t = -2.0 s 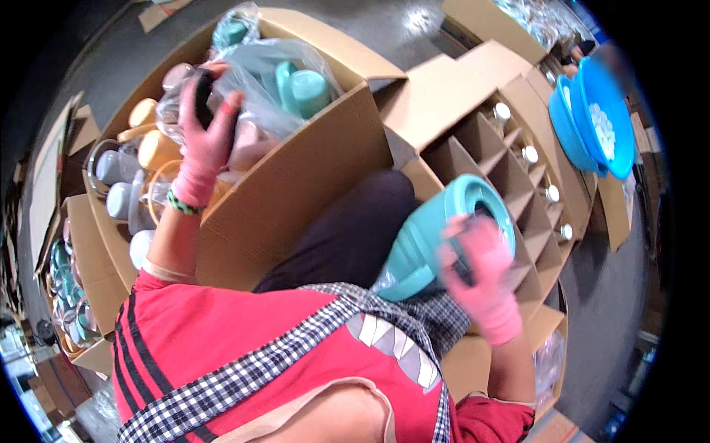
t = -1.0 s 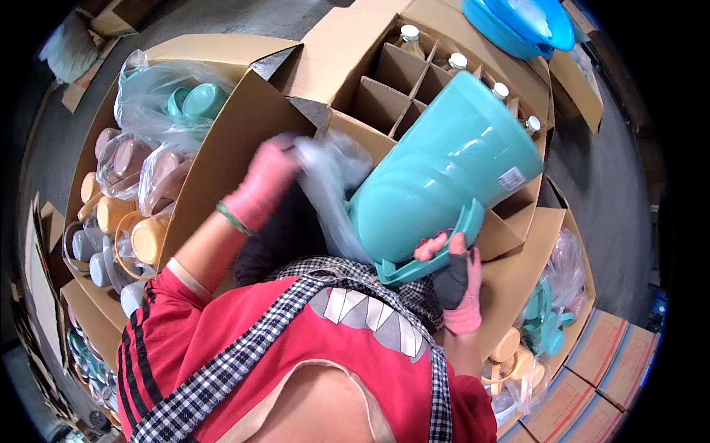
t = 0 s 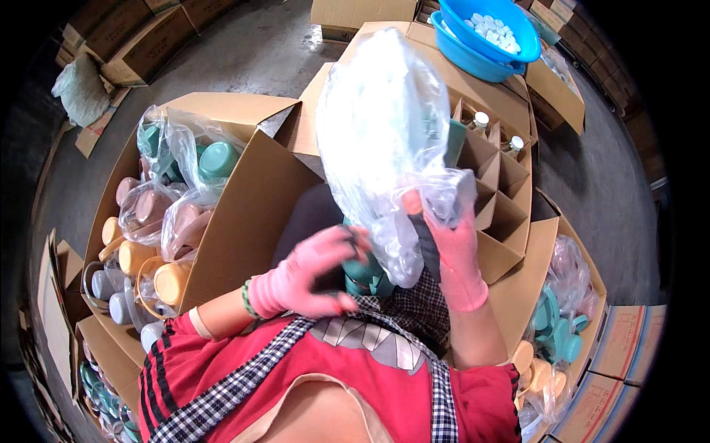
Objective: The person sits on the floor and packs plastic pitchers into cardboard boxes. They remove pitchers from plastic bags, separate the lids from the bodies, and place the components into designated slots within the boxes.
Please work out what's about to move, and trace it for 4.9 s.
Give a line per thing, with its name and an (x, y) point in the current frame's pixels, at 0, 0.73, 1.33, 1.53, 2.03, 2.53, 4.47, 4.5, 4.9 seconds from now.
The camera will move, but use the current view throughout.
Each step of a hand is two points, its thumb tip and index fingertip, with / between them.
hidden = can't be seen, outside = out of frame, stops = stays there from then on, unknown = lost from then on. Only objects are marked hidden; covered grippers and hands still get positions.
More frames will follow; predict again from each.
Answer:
teal plastic pitcher: (399, 210) (399, 210) (399, 210) (399, 210) (399, 210) (399, 210) (266, 106) (250, 87) (141, 87)
clear plastic bag: (386, 150) (344, 164) (349, 164) (302, 127) (343, 3) (416, 87) (249, 125) (233, 126) (152, 116)
left hand: (353, 309)/(364, 256) (256, 126)/(261, 116) (315, 259)/(325, 206) (287, 149)/(299, 141) (236, 1)/outside (355, 136)/(356, 128) (171, 102)/(170, 88) (148, 94)/(150, 80) (82, 143)/(71, 134)
right hand: (392, 208)/(408, 181) (443, 228)/(441, 194) (377, 141)/(367, 125) (366, 206)/(360, 155) (474, 77)/(455, 48) (457, 163)/(458, 153) (365, 168)/(338, 163) (355, 149)/(333, 148) (202, 62)/(194, 79)

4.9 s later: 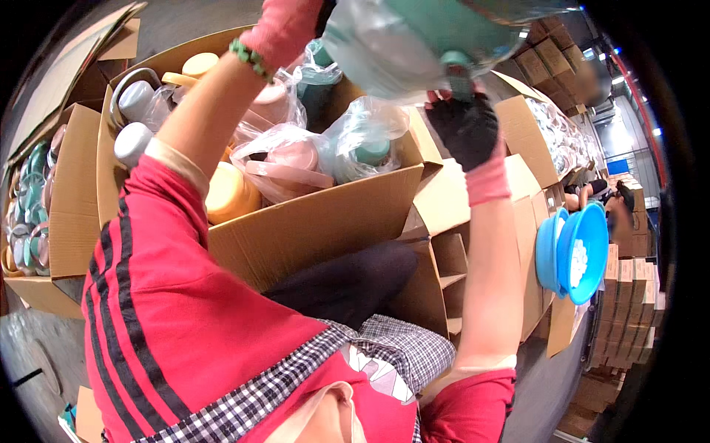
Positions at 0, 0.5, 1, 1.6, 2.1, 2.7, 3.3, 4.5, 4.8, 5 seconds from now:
teal plastic pitcher: (427, 33) (363, 47) (370, 58) (353, 103) (338, 112) (352, 97) (345, 103) stops
clear plastic bag: (383, 50) (317, 68) (328, 74) (329, 106) (328, 121) (326, 108) (331, 115) stops
teal plastic pitcher: (318, 69) (318, 69) (318, 69) (318, 69) (318, 69) (318, 69) (318, 69) (555, 137) (509, 341) (441, 346)
clear plastic bag: (316, 75) (316, 75) (316, 75) (316, 75) (316, 75) (316, 75) (316, 75) (581, 210) (522, 365) (456, 372)
left hand: outside (303, 59)/(296, 49) (323, 74)/(318, 65) (325, 117)/(308, 95) (316, 103)/(300, 91) (271, 76)/(281, 74) (287, 61)/(283, 50) unknown
right hand: (479, 94)/(460, 93) (487, 35)/(485, 40) (447, 34)/(447, 41) (360, 112)/(371, 111) (349, 121)/(347, 129) (380, 107)/(391, 96) (424, 243)/(434, 219) (474, 287)/(507, 263) (468, 354)/(493, 321) (381, 353)/(419, 341)

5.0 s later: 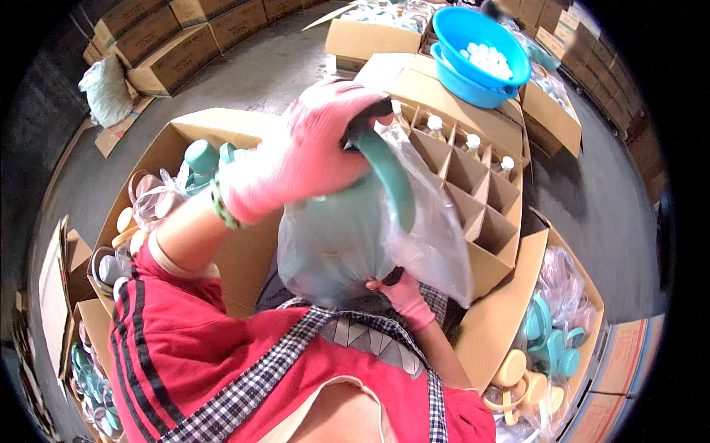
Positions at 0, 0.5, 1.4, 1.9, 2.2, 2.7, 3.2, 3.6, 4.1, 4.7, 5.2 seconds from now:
teal plastic pitcher: (338, 227) (372, 218) (420, 216) (422, 202) (427, 208) (427, 145) (426, 220) (375, 217) (374, 220) (379, 214) (379, 214)
clear plastic bag: (372, 233) (337, 266) (366, 255) (374, 239) (363, 238) (402, 253) (342, 259) (334, 266) stops
teal screw-on base cap: hidden hidden hidden hidden hidden (345, 92) (455, 164) (390, 160) (389, 165) (393, 160) (396, 157)
left hand: (366, 141)/(370, 107) (303, 305)/(307, 262) (355, 293)/(365, 272) (361, 281)/(366, 247) (347, 285)/(352, 253) (360, 304)/(364, 294) (321, 288)/(327, 278) (326, 220)/(333, 218) (364, 141)/(371, 141) (383, 167)/(388, 144) (381, 165)/(379, 134)
right hand: (364, 285)/(384, 248) (465, 274)/(450, 219) (477, 200)/(487, 140) (475, 176)/(493, 131) (401, 245)/(396, 209) (501, 140)/(512, 119) (369, 286)/(379, 279) (363, 274)/(372, 272) (437, 162)/(429, 159) (442, 168)/(440, 167) (438, 161)/(433, 161)

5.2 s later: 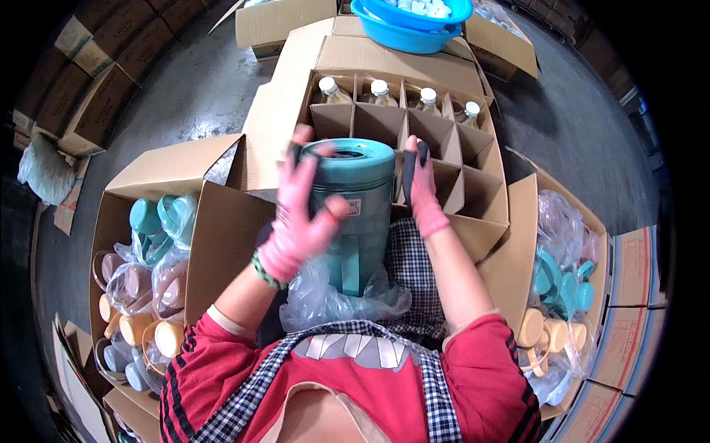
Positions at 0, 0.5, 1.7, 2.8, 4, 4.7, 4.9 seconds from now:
teal screw-on base cap: (349, 158) (329, 91) (320, 111) (253, 104) (245, 164) (319, 119) (350, 139)
silver glass flask liner: (468, 114) (468, 114) (473, 122) (518, 92) (340, 161) (346, 173) (346, 173)
left hand: (335, 183)/(319, 140) (316, 122)/(290, 92) (289, 118)/(304, 117) (270, 111)/(285, 99) (295, 151)/(300, 155) (276, 121)/(259, 93) (317, 160)/(309, 108)
right hand: (402, 144)/(395, 140) (344, 141)/(370, 66) (469, 113)/(481, 103) (597, 120)/(592, 122) (369, 179)/(353, 145) (396, 61)/(357, 83) (401, 98)/(368, 114)

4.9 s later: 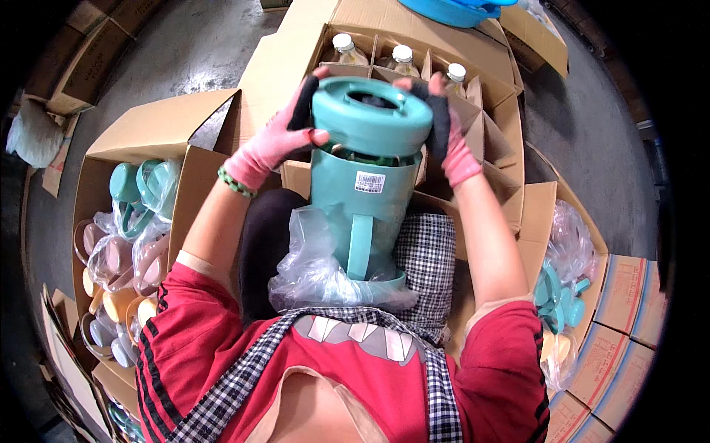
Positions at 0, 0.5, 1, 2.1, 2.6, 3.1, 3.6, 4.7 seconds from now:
teal plastic pitcher: (362, 205) (363, 204) (358, 202) (348, 200) (371, 197) (353, 204) (365, 215) (354, 209)
teal screw-on base cap: (372, 113) (372, 132) (363, 136) (348, 137) (376, 135) (353, 146) (366, 157) (358, 151)
left hand: (332, 137)/(324, 69) (354, 153)/(329, 114) (308, 89)/(338, 97) (300, 106)/(318, 113) (313, 103)/(325, 106) (312, 112)/(336, 109) (351, 108)/(357, 121) (338, 77)/(357, 96)
right hand: (440, 75)/(394, 85) (424, 89)/(382, 112) (426, 99)/(388, 112) (411, 137)/(396, 118) (444, 103)/(421, 106) (412, 114)/(383, 121) (378, 112)/(374, 129) (430, 124)/(403, 111)

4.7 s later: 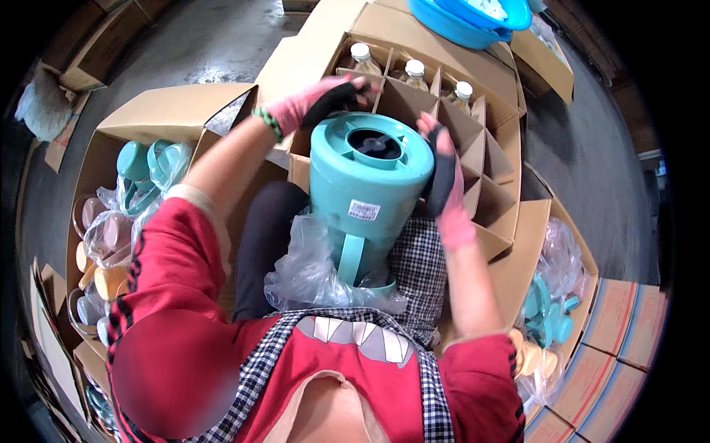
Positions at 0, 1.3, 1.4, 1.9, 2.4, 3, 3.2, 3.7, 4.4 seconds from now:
teal plastic pitcher: (362, 205) (355, 199) (383, 197) (357, 195) (388, 204) (367, 215) (364, 222) (365, 212) (383, 206)
teal screw-on base cap: (372, 151) (369, 147) (399, 150) (366, 145) (407, 156) (412, 187) (418, 182) (415, 181) (408, 165)
left hand: (362, 80)/(376, 101) (331, 107)/(343, 116) (339, 99)/(352, 103) (313, 114)/(323, 129) (370, 134)/(356, 116) (356, 129)/(380, 151) (357, 124)/(385, 150) (350, 125)/(377, 148) (345, 117)/(366, 134)
right hand: (441, 132)/(416, 120) (424, 138)/(404, 133) (471, 120)/(438, 124) (413, 156)/(399, 142) (445, 120)/(416, 128) (382, 183)/(412, 185) (418, 190)/(404, 185) (418, 187)/(408, 178) (415, 271)/(426, 258)

